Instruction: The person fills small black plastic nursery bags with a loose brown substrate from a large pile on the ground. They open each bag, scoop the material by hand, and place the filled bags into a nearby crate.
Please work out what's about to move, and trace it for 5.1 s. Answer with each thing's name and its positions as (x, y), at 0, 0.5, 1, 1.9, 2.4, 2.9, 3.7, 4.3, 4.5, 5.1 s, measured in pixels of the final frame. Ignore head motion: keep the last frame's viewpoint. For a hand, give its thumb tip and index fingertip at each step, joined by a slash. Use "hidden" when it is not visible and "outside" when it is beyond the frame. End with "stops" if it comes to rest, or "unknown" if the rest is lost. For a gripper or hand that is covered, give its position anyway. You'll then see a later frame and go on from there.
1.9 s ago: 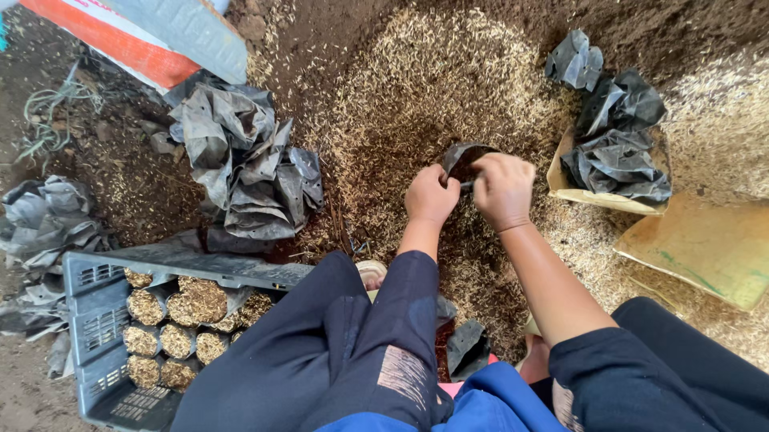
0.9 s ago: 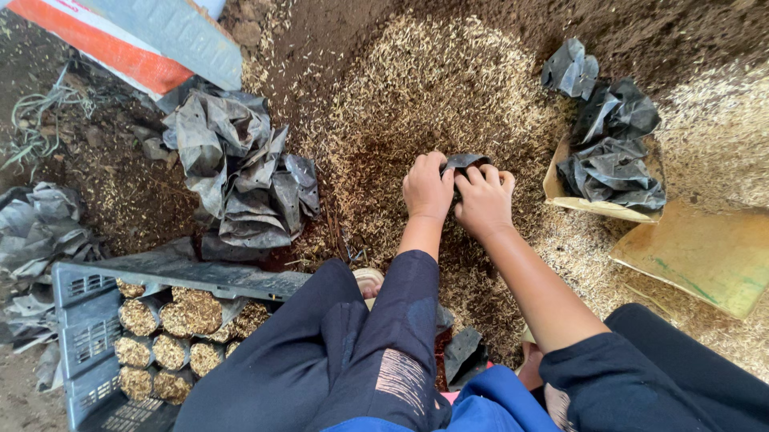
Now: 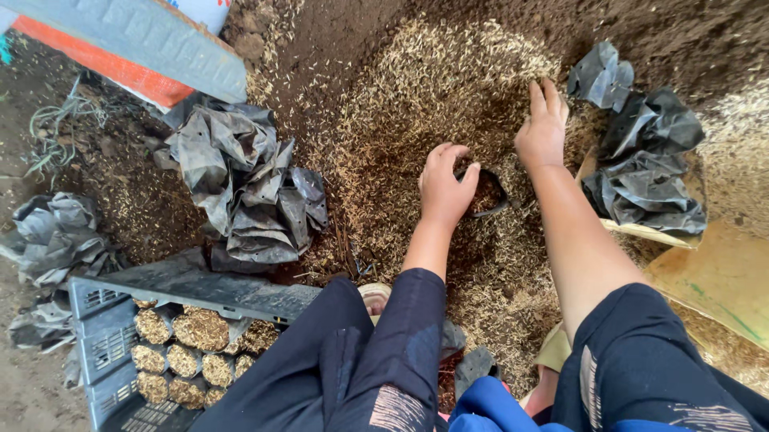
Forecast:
black plastic nursery bag: (483, 192) (475, 194) (475, 194) (476, 197) (479, 199) (474, 201) (477, 203) (451, 206) stops
left hand: (476, 165)/(465, 149) (437, 162)/(430, 149) (439, 166)/(433, 156) (463, 195)/(435, 188) (467, 196)/(444, 191) (452, 189)/(441, 193) (453, 191)/(448, 191) (433, 186)/(422, 185) (407, 188)/(386, 181) (404, 185)/(388, 176)
right hand: (533, 117)/(534, 83) (437, 131)/(428, 123) (500, 174)/(504, 157) (534, 178)/(521, 167) (486, 246)/(487, 235) (504, 177)/(493, 174) (456, 238)/(462, 196) (461, 180)/(455, 173) (389, 155)/(381, 138) (410, 163)/(405, 141)

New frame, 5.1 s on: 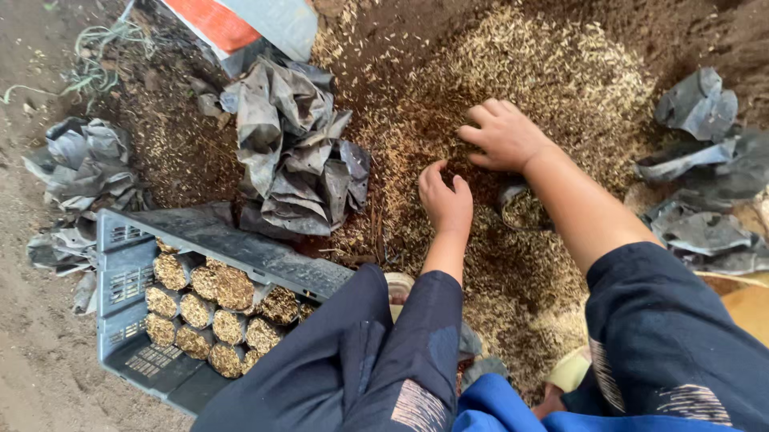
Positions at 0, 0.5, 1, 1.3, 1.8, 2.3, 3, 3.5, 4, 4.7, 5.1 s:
left hand: (459, 177)/(444, 165) (500, 184)/(490, 180) (506, 199)/(496, 196) (505, 199)/(498, 196) (502, 190)/(494, 194) (481, 167)/(481, 173) (489, 177)/(489, 187) (503, 188)/(493, 189) (505, 198)/(498, 199) (520, 187)/(514, 175) (520, 193)/(515, 182)
right hand: (470, 157)/(470, 133) (538, 170)/(536, 168) (528, 232)/(529, 201) (504, 249)/(523, 201) (538, 190)/(525, 180) (471, 69)/(473, 44) (559, 134)/(563, 133) (555, 194)/(548, 181) (501, 249)/(524, 203) (542, 187)/(547, 175) (548, 197)/(552, 184)

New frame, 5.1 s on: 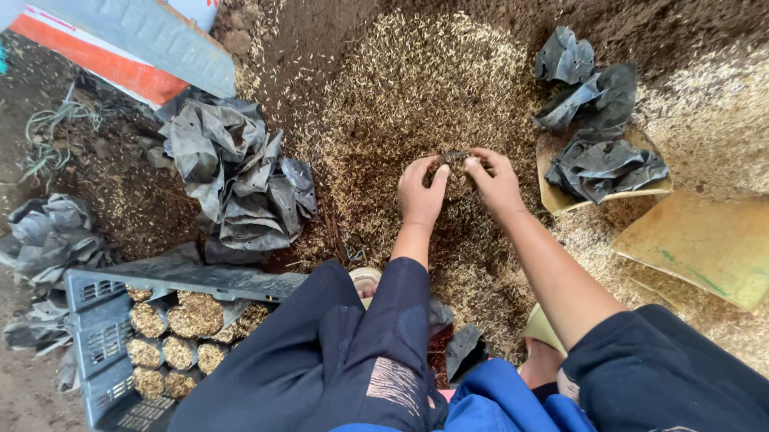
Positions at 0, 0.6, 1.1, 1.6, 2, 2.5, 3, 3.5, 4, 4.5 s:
left hand: (445, 168)/(438, 159) (444, 185)/(427, 173) (435, 180)/(429, 191) (439, 184)/(432, 194) (428, 180)/(409, 160) (469, 210)/(446, 172) (447, 159)/(443, 153) (445, 177)/(430, 188) (444, 178)/(435, 192) (439, 168)/(431, 173)
right hand: (470, 165)/(473, 154) (463, 172)/(477, 162) (487, 162)/(452, 145) (471, 173)/(452, 161) (467, 178)/(474, 141) (462, 216)/(455, 175) (455, 160)/(461, 149) (476, 171)/(486, 163) (462, 177)/(485, 164) (477, 157)/(476, 157)

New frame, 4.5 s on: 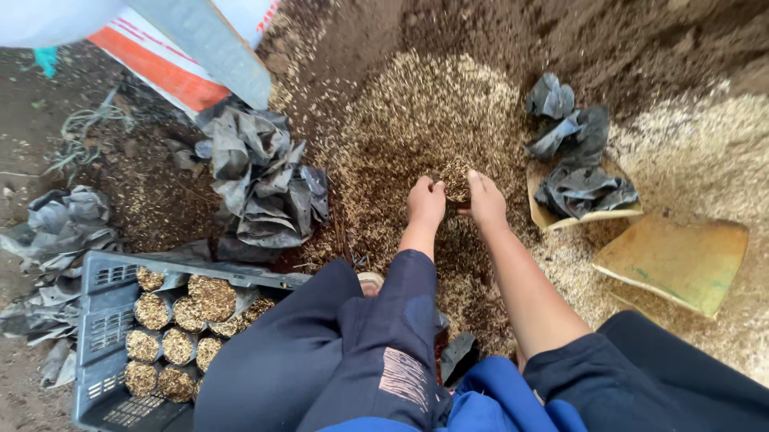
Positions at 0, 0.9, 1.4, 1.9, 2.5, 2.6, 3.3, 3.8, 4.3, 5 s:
black plastic nursery bag: (455, 182) (83, 264) (164, 269) (158, 275) stops
black plastic nursery bag: hidden hidden hidden hidden hidden hidden (581, 173) (501, 179) (467, 186) (492, 167)
left hand: (441, 183)/(433, 188) (66, 292)/(73, 299) (161, 294)/(168, 291) (133, 296)/(167, 304) (284, 117)/(287, 121) (387, 111)/(377, 109) (511, 213)/(502, 211) (479, 174)/(481, 182) (456, 168)/(456, 174) (473, 175)/(473, 167)
right hand: (473, 170)/(472, 174) (33, 251)/(87, 231) (40, 298)/(88, 268) (71, 260)/(116, 238) (308, 105)/(315, 100) (441, 109)/(439, 104) (613, 168)/(608, 160) (524, 160)/(519, 151) (474, 198)/(472, 167) (499, 169)/(493, 170)

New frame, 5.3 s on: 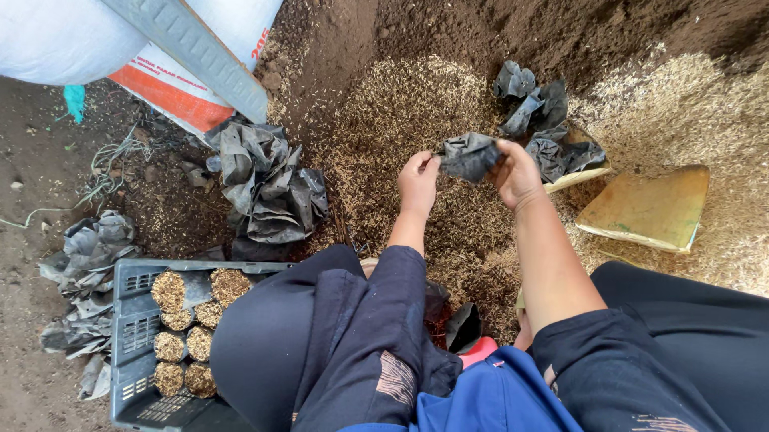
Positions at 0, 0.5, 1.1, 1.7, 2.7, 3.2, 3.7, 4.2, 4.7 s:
black plastic nursery bag: (469, 156) (475, 161) (476, 162) (467, 160) (460, 156) (468, 164) (464, 167) (451, 318) (454, 285)
left hand: (437, 158)/(436, 155) (439, 155)/(438, 146) (457, 151)/(455, 143) (443, 148)/(443, 160) (436, 151)/(438, 160) (448, 165)/(445, 150) (437, 157)/(438, 147) (452, 175)/(455, 167) (459, 180)/(460, 173)
right hand: (499, 139)/(489, 144) (502, 139)/(480, 141) (487, 142)/(475, 146) (472, 154)/(467, 148) (476, 152)/(465, 150) (497, 142)/(478, 148) (481, 156)/(468, 162) (451, 318)/(456, 301) (550, 179)/(555, 164)

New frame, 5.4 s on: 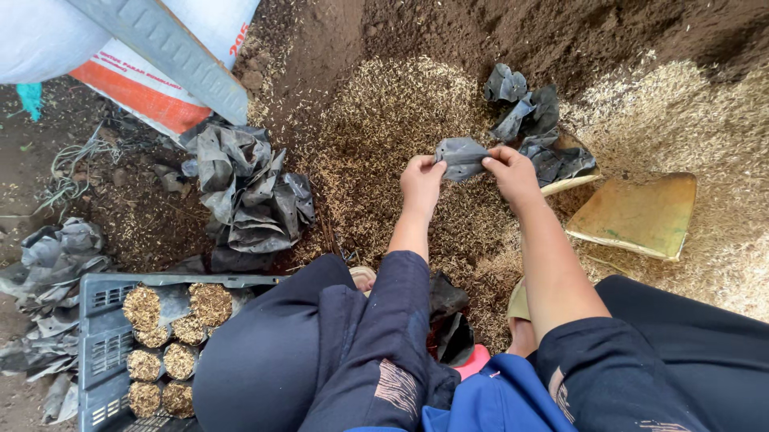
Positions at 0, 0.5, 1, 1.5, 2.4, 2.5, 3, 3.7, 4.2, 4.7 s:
black plastic nursery bag: (460, 157) (457, 159) (461, 158) (456, 162) (472, 151) (471, 153) (464, 167) (492, 152) (450, 169) (444, 160)
left hand: (442, 162)/(437, 159) (430, 158)/(427, 158) (439, 160)/(437, 147) (433, 153)/(435, 146) (432, 158)/(440, 153) (434, 159)/(444, 156) (444, 161)/(438, 156) (474, 187)/(477, 169) (423, 145)/(425, 159) (416, 151)/(419, 152)
right hand: (484, 161)/(485, 157) (484, 151)/(485, 153) (476, 152)/(471, 140) (478, 148)/(463, 160) (497, 138)/(489, 130) (494, 136)/(495, 129) (483, 143)/(467, 149) (517, 134)/(494, 130) (447, 203)/(446, 196) (448, 175)/(446, 167)

